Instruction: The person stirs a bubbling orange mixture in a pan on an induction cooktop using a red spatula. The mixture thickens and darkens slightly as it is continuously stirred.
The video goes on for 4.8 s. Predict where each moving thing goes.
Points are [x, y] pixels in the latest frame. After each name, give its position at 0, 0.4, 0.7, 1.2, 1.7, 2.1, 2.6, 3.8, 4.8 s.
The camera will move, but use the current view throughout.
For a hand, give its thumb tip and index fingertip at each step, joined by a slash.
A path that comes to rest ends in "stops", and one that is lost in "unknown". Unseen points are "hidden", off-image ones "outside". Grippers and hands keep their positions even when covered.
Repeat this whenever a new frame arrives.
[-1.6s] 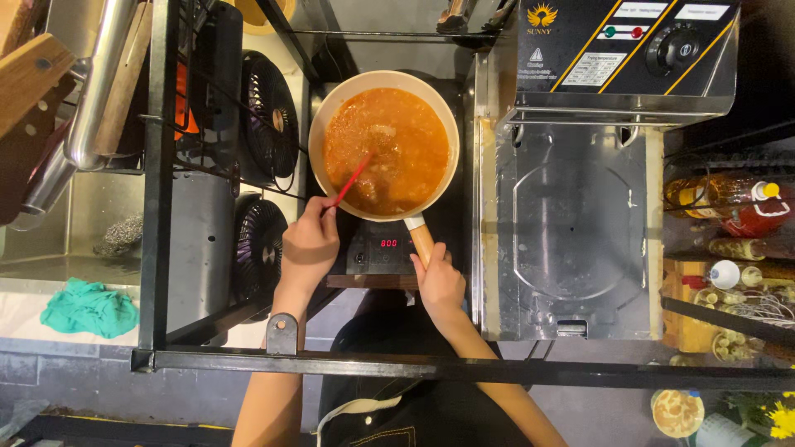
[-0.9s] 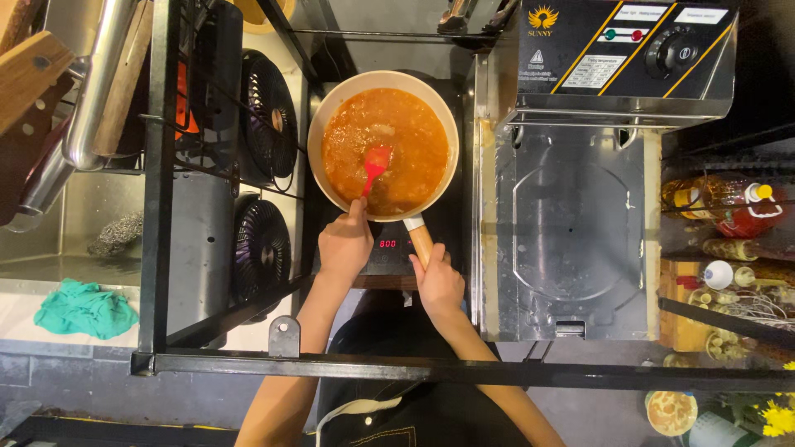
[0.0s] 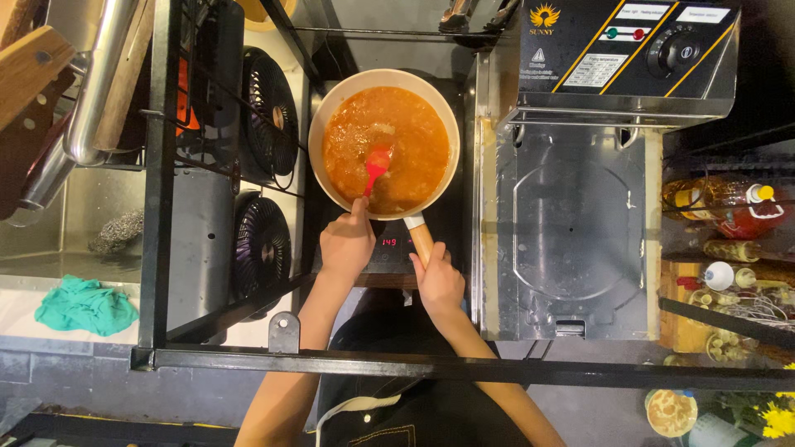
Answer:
red silicone spatula: [369, 187] [369, 187] [369, 187] [369, 187] [367, 192] [358, 169] [354, 182] [374, 191] [381, 164]
left hand: [364, 216]/[363, 201] [364, 214]/[362, 202] [364, 214]/[362, 202] [363, 213]/[362, 202] [363, 221]/[359, 198] [363, 167]/[359, 163] [358, 176]/[355, 174] [377, 167]/[371, 187] [388, 150]/[378, 163]

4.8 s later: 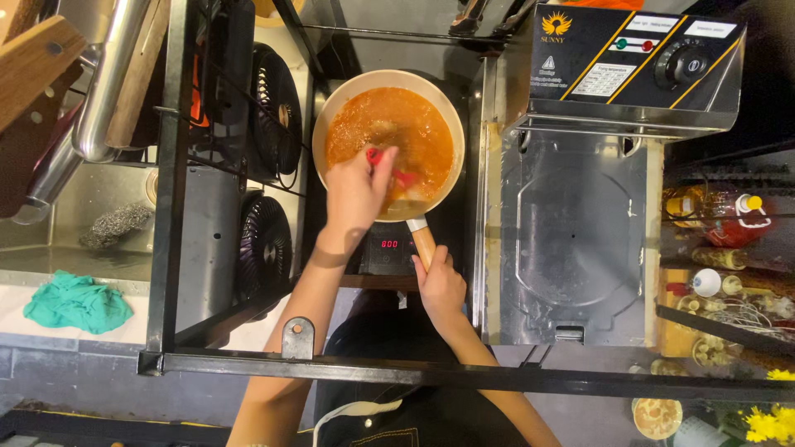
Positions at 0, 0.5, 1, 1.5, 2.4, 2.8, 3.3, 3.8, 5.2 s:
red silicone spatula: [388, 166] [394, 175] [400, 172] [421, 174] [401, 167] [387, 164] [384, 169] [406, 181] [377, 177]
left hand: [395, 153]/[384, 165] [410, 168]/[402, 177] [417, 163]/[414, 172] [424, 155]/[419, 166] [402, 147]/[406, 165] [402, 146]/[393, 161] [401, 155]/[391, 175] [418, 169]/[394, 177] [388, 171]/[369, 163]

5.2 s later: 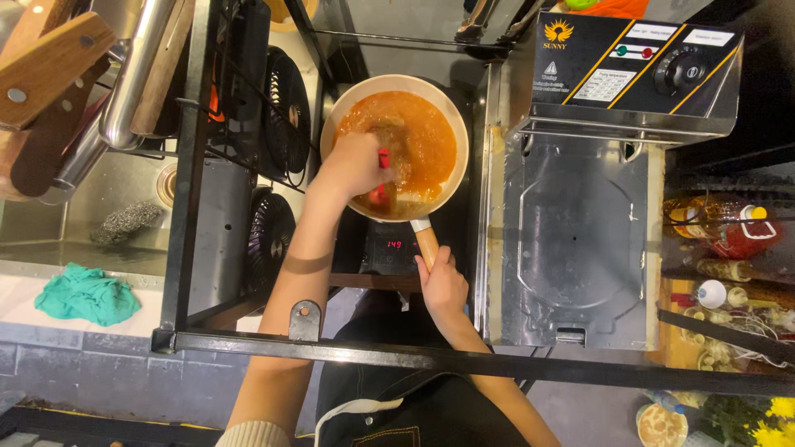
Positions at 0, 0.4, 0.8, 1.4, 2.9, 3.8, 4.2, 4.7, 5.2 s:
red silicone spatula: [381, 175] [378, 177] [375, 171] [381, 178] [362, 167] [369, 161] [359, 168] [386, 148] [398, 203]
left hand: [393, 169]/[375, 161] [387, 171]/[370, 166] [380, 166]/[364, 159] [386, 168]/[380, 166] [368, 162]/[364, 159] [375, 159]/[375, 154] [368, 165]/[365, 162] [392, 148]/[390, 142] [403, 197]/[400, 193]

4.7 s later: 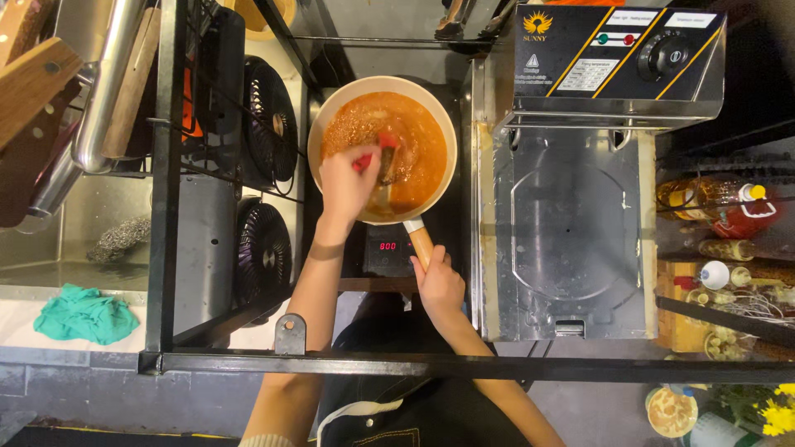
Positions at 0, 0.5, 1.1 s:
red silicone spatula: [374, 151] [388, 206] [405, 179]
left hand: [379, 151]/[377, 145] [392, 200]/[389, 196] [410, 168]/[408, 173]

